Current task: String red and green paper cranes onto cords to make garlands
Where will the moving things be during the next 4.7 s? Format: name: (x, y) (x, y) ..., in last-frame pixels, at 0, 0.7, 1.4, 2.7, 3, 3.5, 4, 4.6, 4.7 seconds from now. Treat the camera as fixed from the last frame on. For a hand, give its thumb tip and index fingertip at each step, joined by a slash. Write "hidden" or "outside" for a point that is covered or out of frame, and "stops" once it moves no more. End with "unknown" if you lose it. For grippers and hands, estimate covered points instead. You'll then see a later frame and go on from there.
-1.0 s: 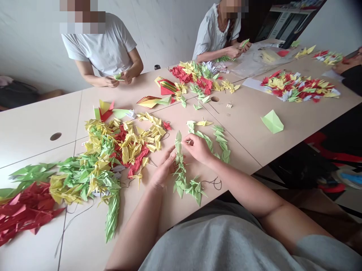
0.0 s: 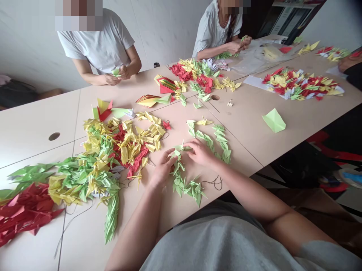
left hand: (179, 155)/(177, 150) (180, 156)/(177, 151) (176, 153)/(173, 150) (170, 149)/(171, 148) (173, 151)/(172, 148) (180, 166)/(177, 147) (174, 161)/(171, 147) (167, 162)/(170, 149) (165, 162)/(170, 150)
right hand: (189, 152)/(183, 147) (185, 148)/(182, 144) (182, 156)/(184, 152) (178, 171)/(178, 168) (181, 154)/(181, 155) (182, 151)/(182, 150) (190, 181)/(189, 177) (190, 166)/(190, 169) (193, 155)/(192, 155)

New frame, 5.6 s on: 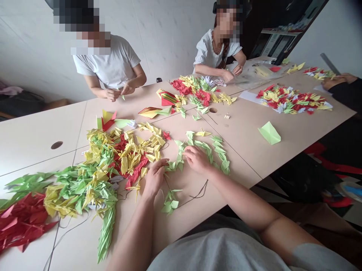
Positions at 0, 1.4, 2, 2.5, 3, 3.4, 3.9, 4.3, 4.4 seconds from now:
garland of green paper cranes on a dark cord: (179, 159) (181, 157) (178, 150) (180, 154) (182, 157) stops
left hand: (163, 170)/(169, 161) (176, 151)/(173, 149) (173, 147)/(171, 143) (173, 147)/(174, 147) (176, 151)/(177, 149) (177, 153)/(177, 149) (176, 151)/(172, 152) stops
right hand: (188, 156)/(182, 156) (182, 143)/(181, 147) (176, 144)/(175, 142) (175, 150)/(181, 152) (177, 153)/(182, 154) (177, 154)/(183, 154) (176, 151)/(182, 154) stops

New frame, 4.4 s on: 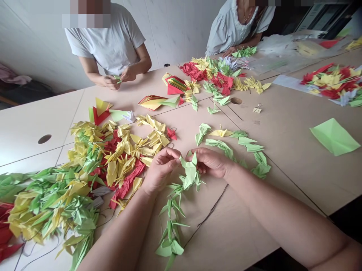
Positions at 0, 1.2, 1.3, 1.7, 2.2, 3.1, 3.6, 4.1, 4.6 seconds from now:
garland of green paper cranes on a dark cord: (190, 170) (189, 165) (189, 165) (186, 168) (186, 161) (185, 158) (186, 157) (189, 152) (186, 151)
left hand: (182, 160)/(177, 159) (182, 156)/(178, 154) (182, 156)/(177, 153) (180, 155)/(176, 150) (185, 161)/(184, 151) (180, 152)/(181, 152) (185, 156)/(186, 151) (190, 167)/(187, 147) (183, 155)/(182, 144)
right hand: (183, 159)/(192, 163) (184, 154)/(193, 157) (183, 155)/(193, 158) (181, 157)/(191, 160) (185, 148)/(190, 154) (184, 151)/(188, 156) (185, 148)/(191, 155) (191, 140)/(194, 145) (186, 145)/(186, 149)

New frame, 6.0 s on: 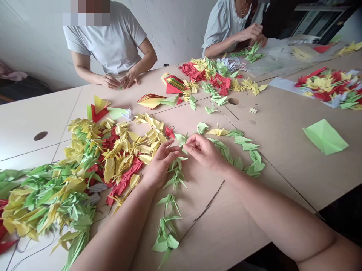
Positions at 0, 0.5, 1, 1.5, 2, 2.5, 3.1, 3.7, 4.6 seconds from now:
left hand: (180, 151)/(175, 141) (182, 151)/(178, 141) (177, 150)/(173, 141) (179, 149)/(176, 141) (186, 160)/(178, 140) (177, 147)/(173, 140) (175, 145)/(175, 142) (176, 145)/(176, 144) (168, 143)/(170, 141)
right hand: (183, 147)/(186, 147) (184, 147)/(190, 152) (181, 156)/(187, 149) (184, 159)/(182, 160) (186, 147)/(185, 143) (185, 151)/(187, 147) (180, 166)/(176, 163) (181, 202)/(175, 200) (179, 153)/(177, 145)

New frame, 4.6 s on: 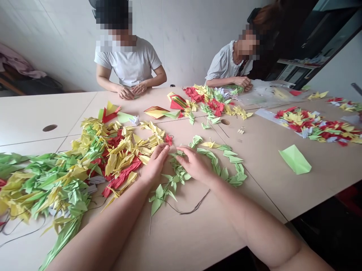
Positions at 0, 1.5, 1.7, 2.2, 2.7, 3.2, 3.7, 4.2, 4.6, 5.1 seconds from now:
garland of green paper cranes on a dark cord: (179, 160) (180, 156) (178, 154) (176, 152) (175, 152) (175, 153) (179, 152) (180, 153) (182, 152) (177, 156)
left hand: (168, 146)/(169, 146) (180, 157)/(180, 155) (178, 156)/(179, 154) (178, 157)/(178, 152) (177, 155)/(177, 152) (178, 156)/(177, 152) (180, 158)/(177, 153) (181, 160)/(180, 149) (178, 156)/(177, 152) (177, 159)/(175, 149)
right hand: (176, 156)/(174, 150) (180, 150)/(179, 151) (181, 149)/(177, 150) (180, 152)/(176, 150) (179, 153)/(175, 150) (177, 156)/(175, 151) (180, 152)/(181, 149) (181, 151)/(182, 149) (186, 152)/(182, 148) (180, 158)/(178, 156)

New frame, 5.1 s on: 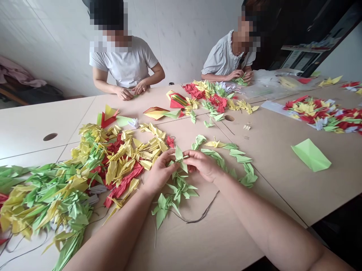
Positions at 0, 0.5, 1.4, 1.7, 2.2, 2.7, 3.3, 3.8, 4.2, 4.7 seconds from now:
right hand: (183, 162)/(181, 159) (182, 158)/(182, 160) (179, 158)/(183, 164) (178, 161)/(183, 165) (183, 151)/(180, 159) (186, 152)/(185, 151) stops

